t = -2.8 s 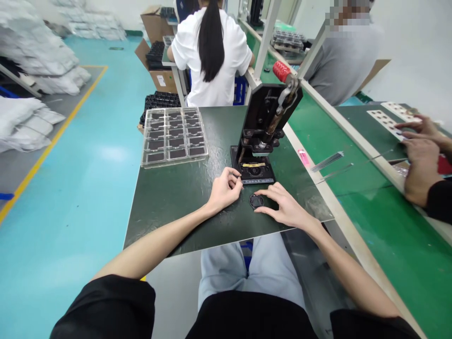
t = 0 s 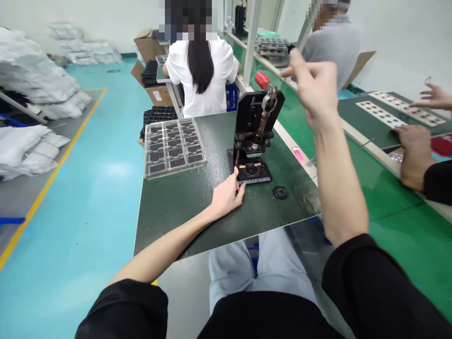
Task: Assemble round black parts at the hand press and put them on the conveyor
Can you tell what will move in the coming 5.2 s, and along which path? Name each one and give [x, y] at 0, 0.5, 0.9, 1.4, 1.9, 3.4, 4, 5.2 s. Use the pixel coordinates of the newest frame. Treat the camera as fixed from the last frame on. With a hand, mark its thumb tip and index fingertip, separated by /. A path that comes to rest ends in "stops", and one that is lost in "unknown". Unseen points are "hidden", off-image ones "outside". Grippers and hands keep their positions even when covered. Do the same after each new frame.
round black part: [252, 170] [250, 173] [347, 201] [359, 171] [359, 171] hidden hidden hidden
round black part: [280, 192] [280, 192] [280, 192] [280, 192] [281, 191] [255, 200] stops
left hand: [243, 186]/[238, 171] [240, 186]/[237, 170] [238, 186]/[236, 170] [250, 200]/[255, 191] [280, 203]/[283, 189] [262, 210]/[256, 192] [264, 210]/[256, 191] [262, 215]/[257, 188]

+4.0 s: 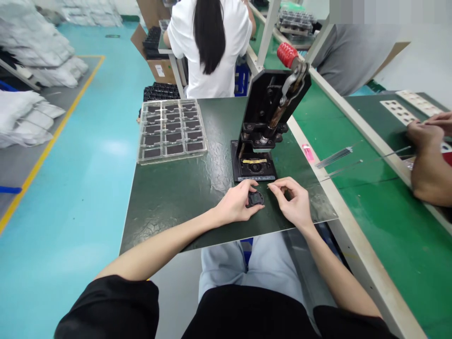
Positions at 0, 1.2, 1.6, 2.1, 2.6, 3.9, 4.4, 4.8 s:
right hand: [270, 187]/[270, 193] [260, 156]/[260, 162] [264, 188]/[266, 195] [261, 192]/[263, 198] [260, 192]/[263, 200] [261, 192]/[261, 195] [273, 184]/[274, 188] [273, 189]/[271, 187]

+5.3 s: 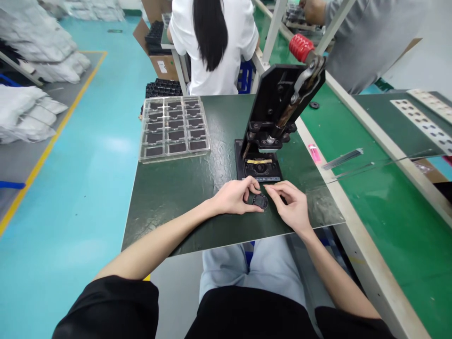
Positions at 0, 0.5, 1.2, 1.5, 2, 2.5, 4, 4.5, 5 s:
red-handled press lever: [301, 47] [301, 47] [301, 47] [301, 47] [301, 47] [301, 47] [306, 38] [301, 131] [300, 99]
round black part: [260, 201] [260, 201] [258, 200] [257, 201] [256, 201] [259, 185] [257, 166] stops
left hand: [264, 214]/[256, 191] [263, 214]/[256, 190] [264, 214]/[256, 190] [264, 213]/[256, 190] [263, 213]/[255, 191] [262, 194]/[253, 177] [256, 177]/[239, 160] stops
right hand: [270, 189]/[265, 189] [263, 193]/[261, 198] [263, 193]/[262, 199] [263, 193]/[264, 202] [264, 192]/[268, 201] [290, 190]/[284, 190] [297, 62]/[287, 70] [278, 134]/[282, 129] unknown

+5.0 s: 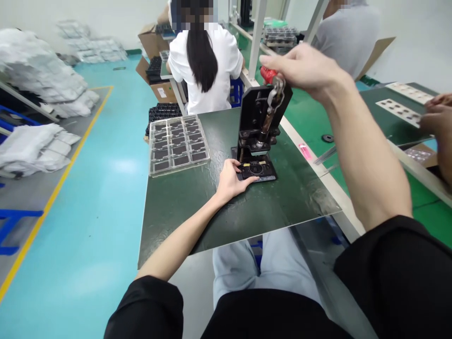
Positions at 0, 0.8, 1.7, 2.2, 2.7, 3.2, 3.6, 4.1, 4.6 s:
red-handled press lever: [277, 108] [269, 67] stops
round black part: [256, 169] [270, 170] outside stops
left hand: [257, 178]/[238, 166] [250, 176]/[234, 163] [247, 175]/[232, 164] [246, 176]/[232, 163] [247, 176]/[233, 163] [246, 175]/[232, 163] stops

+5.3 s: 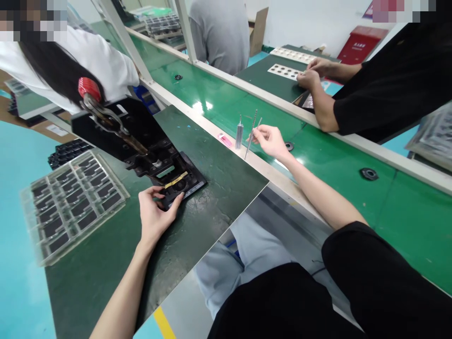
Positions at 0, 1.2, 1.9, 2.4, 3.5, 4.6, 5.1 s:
round black part: [289, 146] [221, 215] [200, 221] [195, 222] [198, 222] [201, 219] [202, 219]
thin metal strip: [256, 129] [237, 199] [199, 165] [195, 165] [197, 167] [232, 185] [223, 191]
left hand: [182, 195]/[160, 189] [222, 217]/[219, 203] [225, 215]/[216, 200] [220, 216]/[214, 200] [225, 222]/[214, 202] [226, 216]/[215, 201] [225, 215]/[215, 200]
right hand: [248, 128]/[251, 139] [229, 210]/[241, 213] [195, 165]/[197, 170] [191, 167]/[191, 169] [193, 168]/[192, 172] [222, 196]/[223, 202] [218, 200]/[225, 207]

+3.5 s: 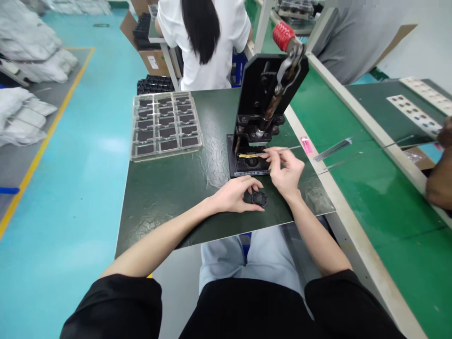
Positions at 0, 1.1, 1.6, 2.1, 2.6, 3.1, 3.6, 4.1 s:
thin metal strip: [275, 151] [292, 186] [281, 186] [307, 200] [292, 193] [293, 195] [285, 191] [271, 193]
right hand: [273, 149]/[265, 152] [276, 189]/[272, 195] [270, 190]/[272, 201] [309, 190]/[303, 176] [295, 195]/[289, 188] [292, 197]/[284, 191] [276, 195]/[276, 201] [267, 197]/[266, 205]

